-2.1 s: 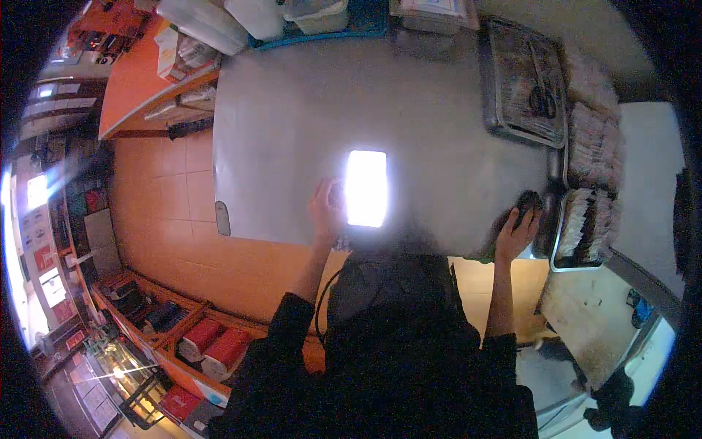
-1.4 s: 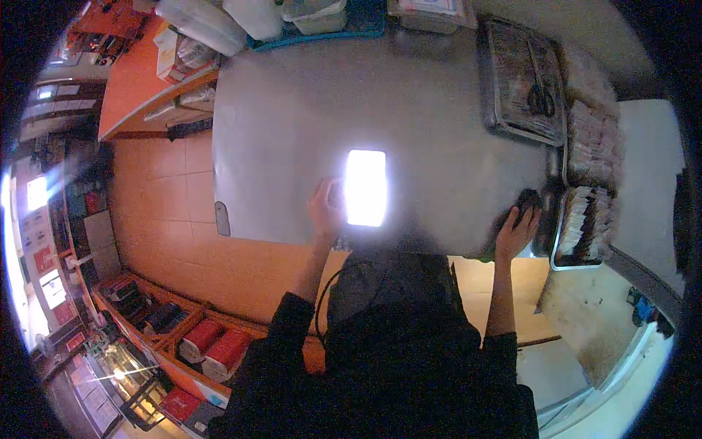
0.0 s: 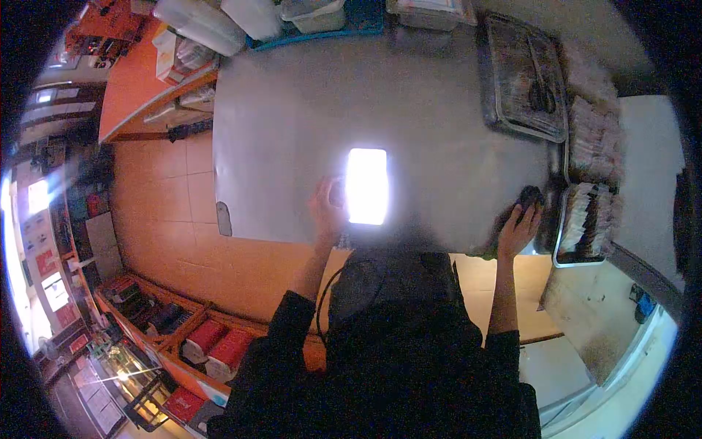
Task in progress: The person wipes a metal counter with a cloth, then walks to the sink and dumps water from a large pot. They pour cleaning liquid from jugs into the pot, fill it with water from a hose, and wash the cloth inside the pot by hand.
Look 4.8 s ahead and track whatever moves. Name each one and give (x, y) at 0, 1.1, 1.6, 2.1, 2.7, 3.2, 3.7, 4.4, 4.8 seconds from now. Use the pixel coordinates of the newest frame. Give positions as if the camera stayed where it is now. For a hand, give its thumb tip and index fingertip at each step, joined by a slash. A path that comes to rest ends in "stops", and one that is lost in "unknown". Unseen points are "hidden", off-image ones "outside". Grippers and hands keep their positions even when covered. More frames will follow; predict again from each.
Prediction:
green and black cloth: (528, 204) (527, 204) (529, 227) (531, 282) (531, 388) (561, 407) (594, 383) (647, 324) (667, 292)
smartphone: (367, 187) (368, 186) (366, 186) (412, 200) (577, 363) hidden hidden hidden hidden
left hand: (341, 190)/(340, 181) (343, 190)/(341, 179) (339, 188)/(340, 178) (407, 195)/(400, 191) (575, 364)/(575, 365) (594, 361)/(594, 359) (589, 335)/(587, 330) (624, 307)/(621, 304) (658, 283)/(656, 281)
right hand: (519, 207)/(533, 203) (518, 206)/(533, 202) (531, 222)/(543, 218) (534, 308)/(532, 302) (534, 393)/(532, 392) (561, 409)/(558, 410) (597, 384)/(595, 383) (649, 324)/(649, 323) (670, 287)/(669, 286)

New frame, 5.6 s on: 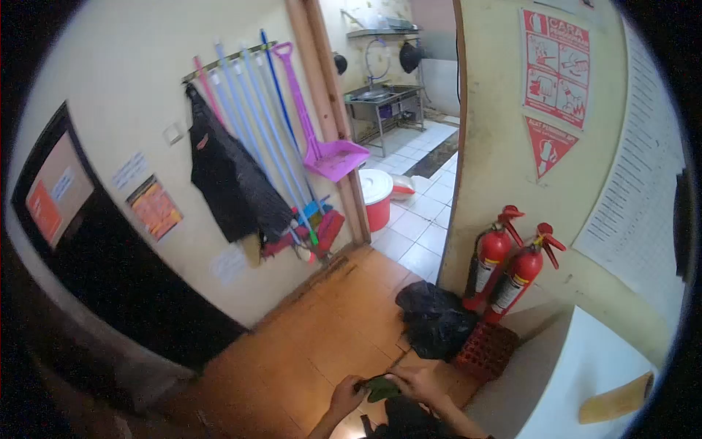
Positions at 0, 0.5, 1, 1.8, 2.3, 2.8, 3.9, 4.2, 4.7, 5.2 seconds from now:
green and black cloth: (380, 387) (383, 203) (429, 149) (435, 128) (426, 107) (410, 85) (394, 86) (393, 88) (391, 87) (386, 85)
left hand: (366, 387)/(365, 379) (361, 207)/(360, 208) (426, 154)/(426, 158) (434, 127)/(434, 129) (424, 106)/(422, 107) (410, 84)/(409, 86) (395, 85)/(394, 87) (394, 87)/(393, 89) (391, 86)/(390, 88) (385, 84)/(382, 84)
right hand: (392, 379)/(392, 373) (398, 188)/(399, 191) (427, 149)/(429, 148) (447, 128)/(445, 129) (468, 147)/(469, 148) (429, 90)/(428, 91) (373, 88)/(369, 86) (373, 88)/(370, 86) (386, 89)/(382, 89) (381, 83)/(381, 84)

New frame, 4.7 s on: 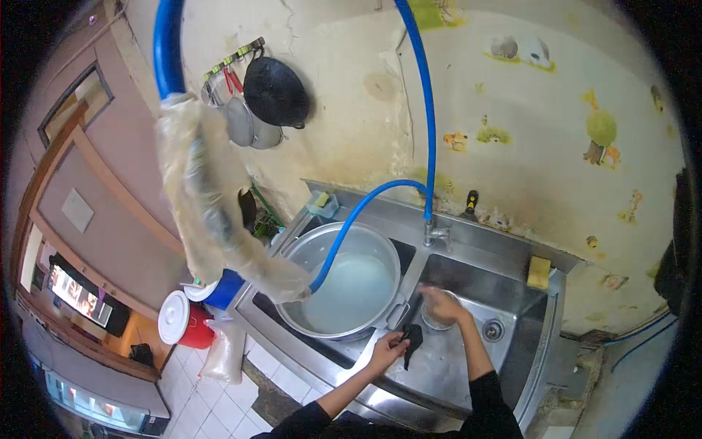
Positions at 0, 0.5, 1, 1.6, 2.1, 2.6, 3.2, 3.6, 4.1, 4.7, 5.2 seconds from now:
green and black cloth: (410, 341) (419, 311) (390, 264) (392, 256) (392, 263) (394, 328) hidden hidden hidden hidden hidden
large metal pot: (339, 280) (339, 280) (339, 280) (339, 280) (339, 280) (343, 288) (344, 289) (343, 289) (341, 287) (334, 290) (318, 291)
blue hose with plastic wrap: (208, 198) (208, 198) (208, 198) (216, 213) (264, 249) (314, 314) stops
left hand: (408, 341)/(404, 336) (412, 306)/(407, 292) (359, 307)/(366, 303) (309, 248)/(309, 243) (277, 292)/(275, 281) (283, 300)/(280, 297) (288, 267)/(283, 263) (282, 258)/(288, 258) (283, 270)/(285, 260) (273, 261)/(279, 254) (276, 238)/(274, 240)
right hand: (428, 310)/(420, 292) (421, 284)/(427, 279) (406, 240)/(411, 236) (411, 251)/(416, 251) (413, 260)/(416, 266) (407, 323)/(409, 331) (392, 320)/(402, 318) (391, 317)/(416, 319) (391, 304)/(413, 301) (392, 302)/(411, 299) (381, 306)/(395, 318)

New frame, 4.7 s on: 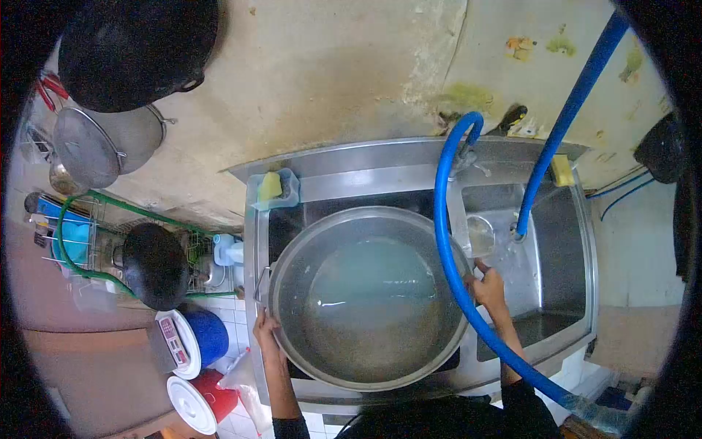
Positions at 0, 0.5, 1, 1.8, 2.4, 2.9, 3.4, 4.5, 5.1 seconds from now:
large metal pot: (370, 297) (357, 315) (351, 334) (304, 371) (285, 379) (275, 393) (309, 358) (362, 299) (364, 296)
left hand: (275, 324)/(267, 303) (253, 290)/(252, 295) (238, 271)/(238, 281) (170, 302)/(174, 322) (168, 308)/(175, 321) (142, 313)/(152, 334) (181, 413)/(161, 377) (315, 387)/(307, 374) (326, 370)/(316, 369)
right hand: (469, 277)/(480, 260) (460, 290)/(470, 289) (449, 322)/(450, 332) (416, 354)/(414, 361) (396, 363)/(392, 372) (385, 370)/(381, 377) (426, 310)/(425, 299) (433, 211)/(437, 207) (415, 218)/(420, 207)

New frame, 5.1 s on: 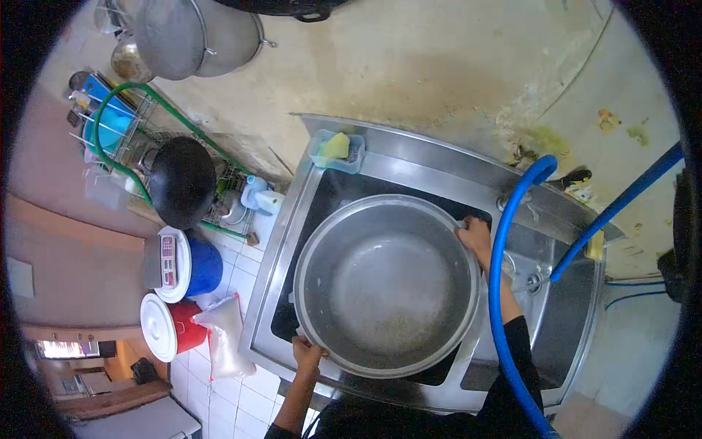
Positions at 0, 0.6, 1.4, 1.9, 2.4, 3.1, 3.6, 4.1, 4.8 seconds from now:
yellow-green sponge: (336, 146) (336, 146) (336, 146) (336, 146) (336, 146) (336, 146) (340, 149) (346, 140) (431, 214)
clear blue plastic soap container: (337, 153) (337, 153) (337, 153) (337, 153) (337, 153) (337, 153) (337, 153) (341, 164) (344, 193)
left hand: (320, 343)/(309, 339) (329, 329)/(317, 322) (358, 329)/(347, 319) (530, 274)/(534, 276) (489, 298)/(489, 299) (318, 288)/(324, 283) (328, 254)/(332, 250) (328, 168)/(336, 171) (333, 192)/(331, 183)
right hand: (460, 231)/(467, 223) (450, 229)/(460, 220) (523, 254)/(516, 257) (542, 290)/(530, 308) (496, 309)/(493, 310) (404, 215)/(412, 203) (331, 153)/(355, 153) (345, 140)/(365, 143) (440, 220)/(442, 219)

